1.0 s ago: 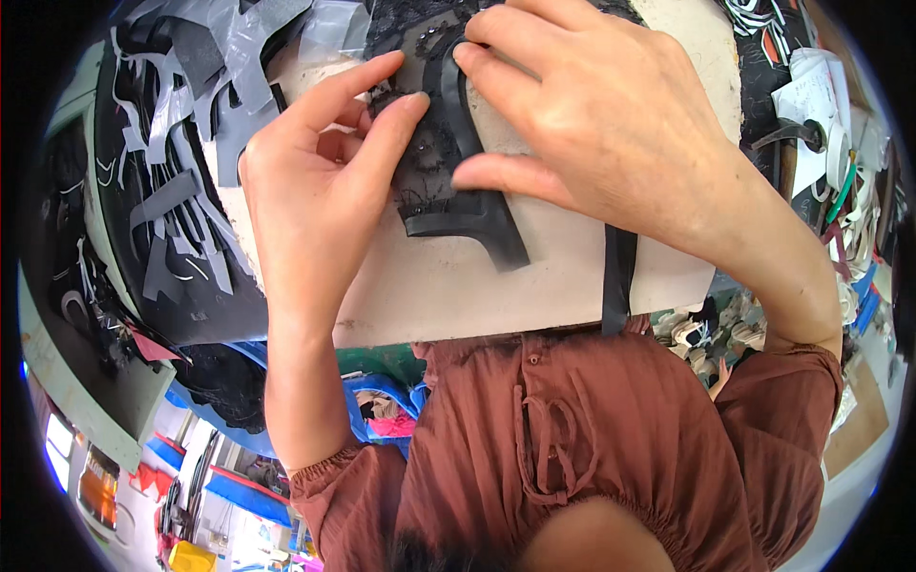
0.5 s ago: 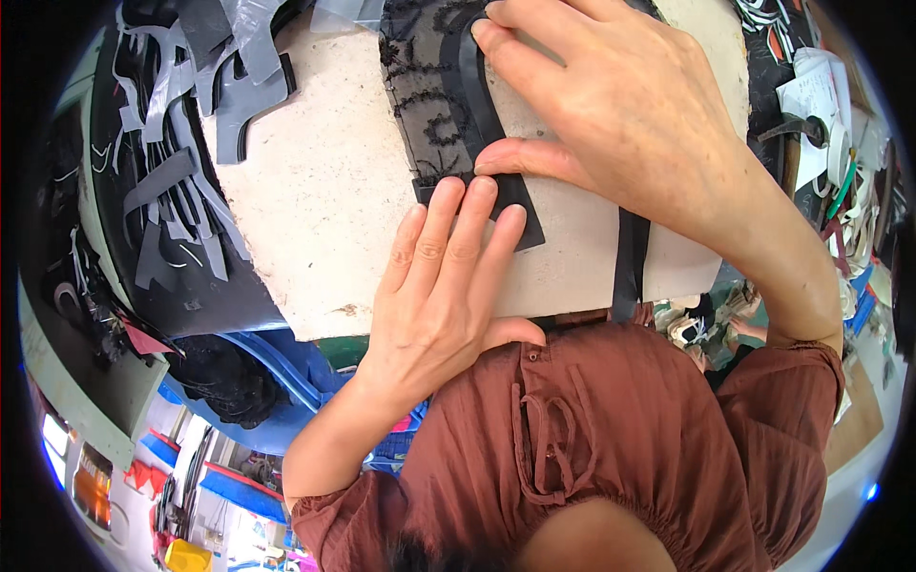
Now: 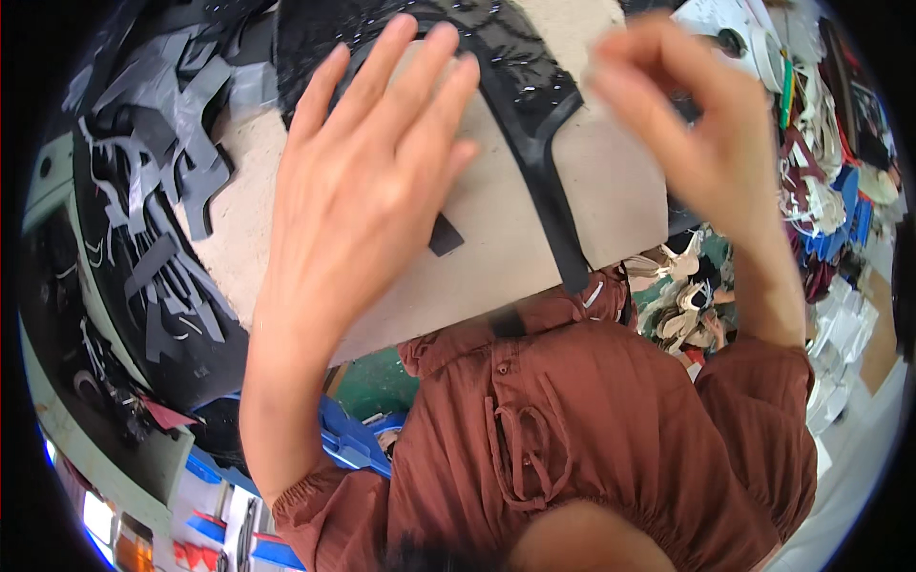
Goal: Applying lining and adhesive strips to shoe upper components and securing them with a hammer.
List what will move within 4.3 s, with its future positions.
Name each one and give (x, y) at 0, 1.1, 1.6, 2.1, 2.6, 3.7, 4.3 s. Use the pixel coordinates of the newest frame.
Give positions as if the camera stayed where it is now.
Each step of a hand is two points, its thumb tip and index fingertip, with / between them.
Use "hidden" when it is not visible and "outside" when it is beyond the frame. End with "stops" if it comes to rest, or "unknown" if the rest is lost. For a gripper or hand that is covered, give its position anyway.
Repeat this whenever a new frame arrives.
black-headed hammer with wooden handle: hidden (727, 147) (779, 69) (720, 134) (707, 125) (457, 34) (549, 153)
left hand: (433, 143)/(454, 73) (528, 155)/(467, 26) (534, 164)/(465, 34) (526, 165)/(462, 31) (531, 174)/(463, 24) (290, 166)/(291, 98) (288, 195)/(288, 97)
right hand: (588, 85)/(595, 62) (601, 260)/(626, 256) (762, 79)/(761, 72) (693, 157)/(693, 99) (674, 152)/(667, 76) (454, 96)/(430, 63) (523, 269)/(441, 167)

